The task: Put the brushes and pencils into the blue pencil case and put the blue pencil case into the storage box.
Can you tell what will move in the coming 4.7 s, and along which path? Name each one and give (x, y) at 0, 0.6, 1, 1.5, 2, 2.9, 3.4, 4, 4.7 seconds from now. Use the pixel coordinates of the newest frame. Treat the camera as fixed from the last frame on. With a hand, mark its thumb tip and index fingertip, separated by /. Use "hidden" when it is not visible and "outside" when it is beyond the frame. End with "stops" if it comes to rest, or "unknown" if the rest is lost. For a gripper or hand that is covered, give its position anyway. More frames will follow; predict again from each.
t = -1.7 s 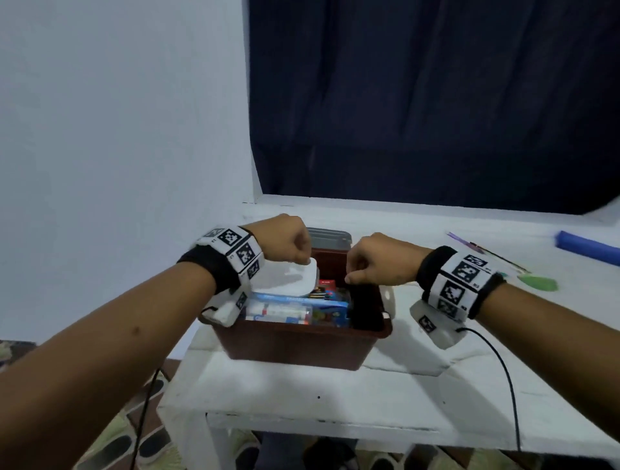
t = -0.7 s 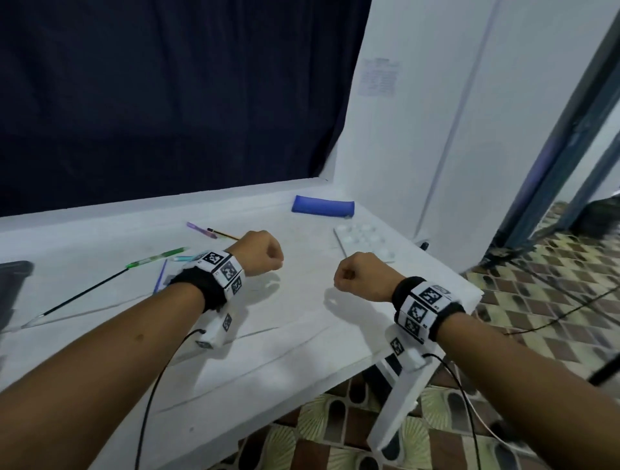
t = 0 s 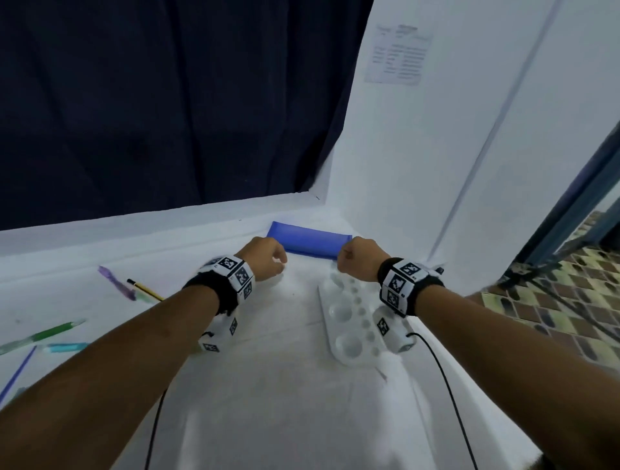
blue mesh pencil case: (309, 240) (309, 251) (294, 269) (257, 350) outside outside outside outside outside
pink pencil lead case: hidden hidden hidden outside outside outside outside (22, 435) outside
grey ruler: (40, 413) (40, 413) (40, 413) (40, 413) (40, 413) (40, 413) (40, 413) (17, 420) outside
left hand: (280, 265)/(284, 261) (282, 260)/(288, 260) (280, 260)/(295, 248) (226, 369)/(252, 347) outside outside outside outside outside
right hand: (344, 261)/(350, 265) (340, 259)/(336, 255) (339, 253)/(341, 248) (291, 343)/(291, 343) outside outside outside (61, 444)/(78, 422) outside/(10, 465)

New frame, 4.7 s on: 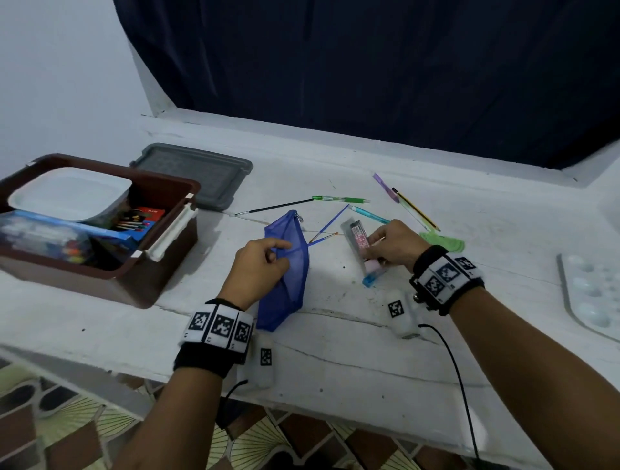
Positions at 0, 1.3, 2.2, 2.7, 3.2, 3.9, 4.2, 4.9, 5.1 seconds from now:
blue mesh pencil case: (286, 271) (281, 282) (324, 256) (323, 252) (321, 253) (321, 274) (324, 289) (308, 294) (305, 293)
teal pen: (370, 215) (370, 215) (377, 218) (344, 197) (340, 198) (347, 267) (346, 270) hidden hidden
green pen: (341, 199) (341, 199) (341, 199) (341, 199) (337, 200) (354, 275) (350, 277) hidden hidden
left hand: (283, 257)/(291, 244) (282, 264)/(291, 245) (318, 235)/(329, 224) (314, 237)/(325, 223) (312, 238)/(320, 224) (323, 258)/(334, 238) (329, 271)/(340, 252) (311, 278)/(326, 254) (308, 277)/(323, 254)
right hand: (357, 255)/(362, 252) (298, 286)/(296, 287) (395, 211)/(397, 215) (371, 198)/(364, 200) (362, 203)/(362, 201) (363, 282)/(364, 290) (353, 285)/(357, 300) (326, 293)/(328, 308) (321, 301)/(323, 313)

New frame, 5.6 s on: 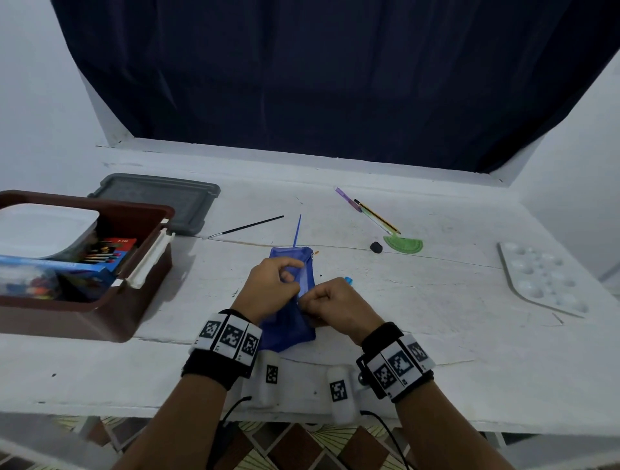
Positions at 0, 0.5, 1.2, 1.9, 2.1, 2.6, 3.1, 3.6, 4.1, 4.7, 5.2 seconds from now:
blue mesh pencil case: (289, 302) (313, 294) (326, 285) (328, 284) (328, 283) (324, 289) (343, 309) (334, 309) (317, 274) (299, 259) (281, 262)
yellow-black pencil and pale green pen: (378, 217) (378, 217) (382, 207) (383, 206) (391, 214) (364, 282) (356, 303) (347, 289) (330, 260) (308, 223) (308, 223)
purple pen: (348, 200) (348, 200) (348, 200) (348, 200) (348, 200) (348, 200) (348, 200) (348, 200) (348, 200) (334, 194) (298, 217)
left hand: (290, 284)/(305, 267) (314, 268)/(322, 251) (323, 266)/(326, 254) (323, 266)/(326, 252) (320, 267)/(323, 251) (309, 276)/(313, 251) (342, 288)/(349, 265) (324, 284)/(332, 261) (300, 254)/(306, 231) (277, 246)/(283, 224) (253, 250)/(260, 227)
right hand: (310, 305)/(305, 316) (356, 276)/(352, 281) (386, 229)/(393, 221) (392, 222)/(392, 218) (389, 225)/(396, 225) (362, 291)/(368, 304) (347, 293)/(348, 302) (343, 305)/(334, 309) (369, 236)/(365, 238) (335, 191)/(348, 203) (316, 227)/(320, 234)

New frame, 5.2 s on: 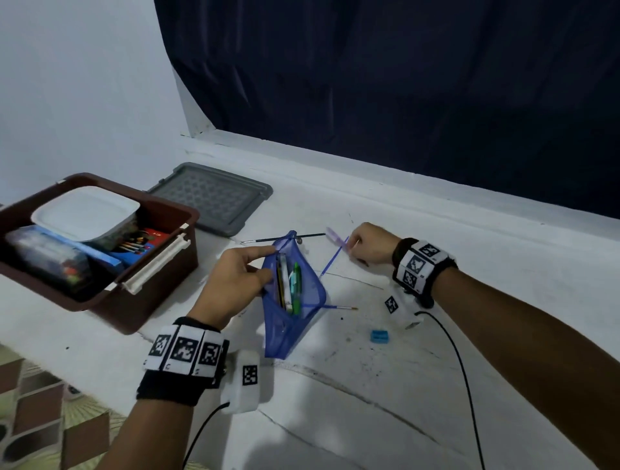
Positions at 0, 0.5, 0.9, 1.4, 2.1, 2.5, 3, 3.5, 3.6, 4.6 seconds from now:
blue mesh pencil case: (292, 297) (248, 322) (263, 335) (296, 359) (251, 338) (241, 304) (241, 291) (242, 294) (246, 296) (263, 324)
purple pen: (338, 240) (308, 288) (327, 304) hidden hidden hidden hidden hidden hidden hidden
thin blue paintbrush: (334, 307) (296, 295) (314, 300) hidden hidden hidden hidden hidden hidden hidden
thin blue paintbrush: (331, 261) (331, 261) (331, 261) (331, 261) (336, 257) (333, 269) (281, 245) (319, 248) (329, 252) (335, 260)
black paintbrush: (283, 238) (283, 238) (283, 238) (283, 238) (283, 238) (283, 238) (267, 239) (311, 271) (316, 277) (329, 288)
left hand: (263, 276)/(277, 251) (226, 299)/(239, 274) (253, 312)/(270, 285) (291, 329)/(310, 300) (228, 308)/(242, 291) (223, 281)/(233, 257) (219, 276)/(226, 250) (220, 277)/(229, 251) (228, 278)/(238, 252) (252, 300)/(266, 272)
right hand: (353, 258)/(357, 268) (319, 304)/(326, 302) (322, 324)/(332, 339) (304, 340)/(304, 344) (315, 278)/(313, 284) (335, 260)/(322, 262) (294, 234)/(290, 237) (321, 252)/(315, 261) (329, 258)/(324, 266) (328, 285)/(331, 284)

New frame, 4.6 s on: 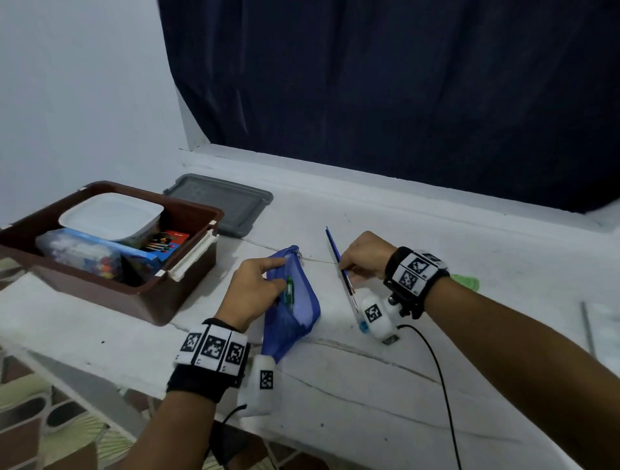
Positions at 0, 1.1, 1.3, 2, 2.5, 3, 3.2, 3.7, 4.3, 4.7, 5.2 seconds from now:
blue mesh pencil case: (290, 304) (315, 331) (317, 331) (314, 334) (330, 304) (366, 292) (372, 289) (372, 289) (390, 292) (392, 294) (400, 314)
black paintbrush: (343, 271) (328, 331) (331, 338) hidden hidden hidden hidden hidden hidden hidden hidden
small blue sharpener: (363, 327) hidden hidden hidden (359, 326) (418, 275) (413, 275) (391, 250) hidden hidden hidden
green protractor: (466, 283) (466, 283) (466, 283) (466, 283) (466, 283) (466, 283) (466, 283) (461, 282) (456, 280) (453, 279) (467, 304)
left hand: (280, 284)/(288, 260) (309, 310)/(317, 281) (313, 311)/(320, 280) (324, 323)/(323, 281) (333, 285)/(343, 261) (359, 266)/(355, 255) (357, 259)/(343, 258) (351, 257)/(346, 269) (387, 255)/(386, 265) (395, 261)/(392, 271) (410, 282)/(406, 291)
right hand: (341, 269)/(344, 268) (340, 314)/(333, 310) (333, 332)/(341, 341) (335, 329)/(335, 337) (362, 326)/(362, 320) (426, 270)/(425, 277) (416, 275)/(418, 276) (386, 259)/(390, 265) (432, 267)/(428, 263) (444, 281)/(463, 288) (467, 300)/(473, 299)

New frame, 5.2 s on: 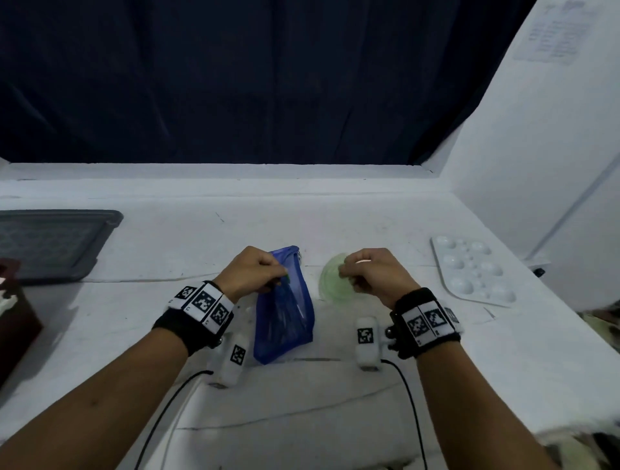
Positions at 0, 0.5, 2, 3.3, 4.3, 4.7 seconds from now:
blue mesh pencil case: (284, 308) (283, 336) (292, 308) (297, 311) (311, 247) (269, 240)
green protractor: (335, 280) (295, 320) hidden hidden hidden hidden
left hand: (287, 272)/(283, 284) (293, 291)/(281, 307) (297, 245)/(297, 246) (312, 258)/(313, 260) (270, 235)/(270, 230) (211, 228)/(217, 225)
right hand: (340, 272)/(345, 270) (302, 310)/(300, 318) (321, 261)/(318, 261) (330, 312)/(335, 321) (348, 242)/(346, 239) (314, 232)/(306, 234)

